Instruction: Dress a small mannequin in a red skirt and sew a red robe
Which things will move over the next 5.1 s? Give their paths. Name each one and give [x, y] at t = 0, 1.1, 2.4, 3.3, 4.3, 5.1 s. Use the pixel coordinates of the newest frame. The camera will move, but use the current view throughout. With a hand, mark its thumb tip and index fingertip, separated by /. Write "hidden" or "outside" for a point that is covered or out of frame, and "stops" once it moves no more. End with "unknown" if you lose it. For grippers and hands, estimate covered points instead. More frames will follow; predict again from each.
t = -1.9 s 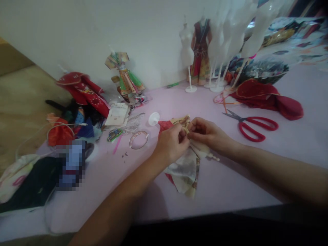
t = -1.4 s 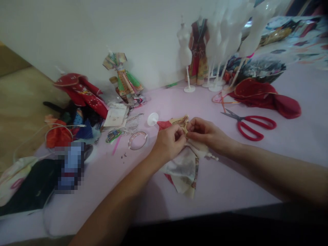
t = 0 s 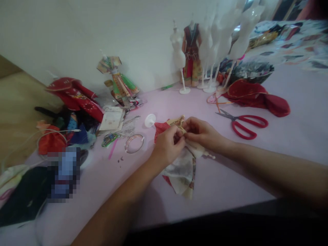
right hand: [183, 137]/[185, 131] [181, 137]/[181, 132] [181, 138]/[179, 129] stops

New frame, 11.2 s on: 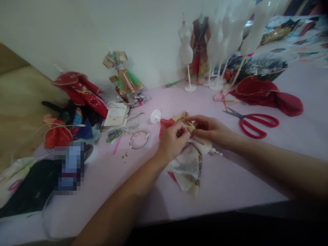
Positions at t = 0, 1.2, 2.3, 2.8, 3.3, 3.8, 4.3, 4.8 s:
gold patterned garment with white lining: [187, 159] [184, 158] [180, 159] [180, 159] [180, 159] [180, 159] [184, 161] [182, 164]
small white strip of tape backing: hidden [179, 131] [199, 123] hidden hidden hidden hidden hidden
left hand: [187, 135]/[187, 136] [177, 130]/[174, 133] [189, 127]/[187, 128] [181, 120]/[181, 124] [168, 118]/[170, 120] [174, 141]/[178, 138] [191, 166]/[185, 156] [179, 161]/[183, 161]
right hand: [191, 133]/[184, 123] [195, 133]/[184, 122] [201, 117]/[199, 118] [283, 57]/[275, 58] [277, 56]/[270, 50] [202, 137]/[196, 136] [201, 153]/[197, 151] [202, 155]/[204, 153]

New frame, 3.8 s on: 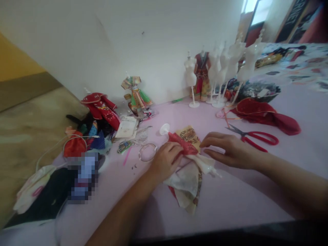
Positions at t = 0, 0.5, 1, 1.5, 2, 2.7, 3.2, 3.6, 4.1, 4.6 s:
gold patterned garment with white lining: [188, 172] [191, 174] [189, 177] [195, 178] [191, 177] [193, 178] [190, 180] [186, 179] stops
left hand: [181, 154]/[185, 152] [198, 180]/[192, 169] [186, 174]/[190, 174] [194, 181]/[198, 181] [187, 171]/[191, 173] [197, 173]/[196, 180] [190, 174]/[196, 177] [176, 168]/[178, 172] [170, 165]/[172, 169] [170, 164]/[170, 167]
right hand: [208, 153]/[202, 151] [207, 168]/[203, 165] [207, 169]/[210, 167] [207, 152]/[210, 154] [204, 150]/[202, 151] [204, 160]/[209, 159] [204, 156]/[210, 160] [202, 151]/[204, 150] [202, 147]/[203, 150] [199, 146]/[202, 146]

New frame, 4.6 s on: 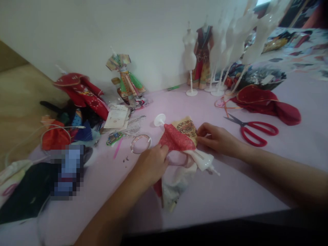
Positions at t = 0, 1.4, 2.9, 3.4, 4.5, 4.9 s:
gold patterned garment with white lining: [181, 174] [182, 175] [183, 184] [181, 182] [178, 178] [177, 180]
left hand: [165, 157]/[165, 160] [166, 158]/[166, 162] [189, 176]/[186, 177] [161, 163]/[163, 166] [178, 154]/[177, 155] [183, 154]/[180, 157]
right hand: [197, 138]/[200, 137] [191, 139]/[195, 134] [194, 142]/[195, 145] [200, 196]/[200, 188] [197, 197]/[200, 194] [198, 202]/[198, 195]

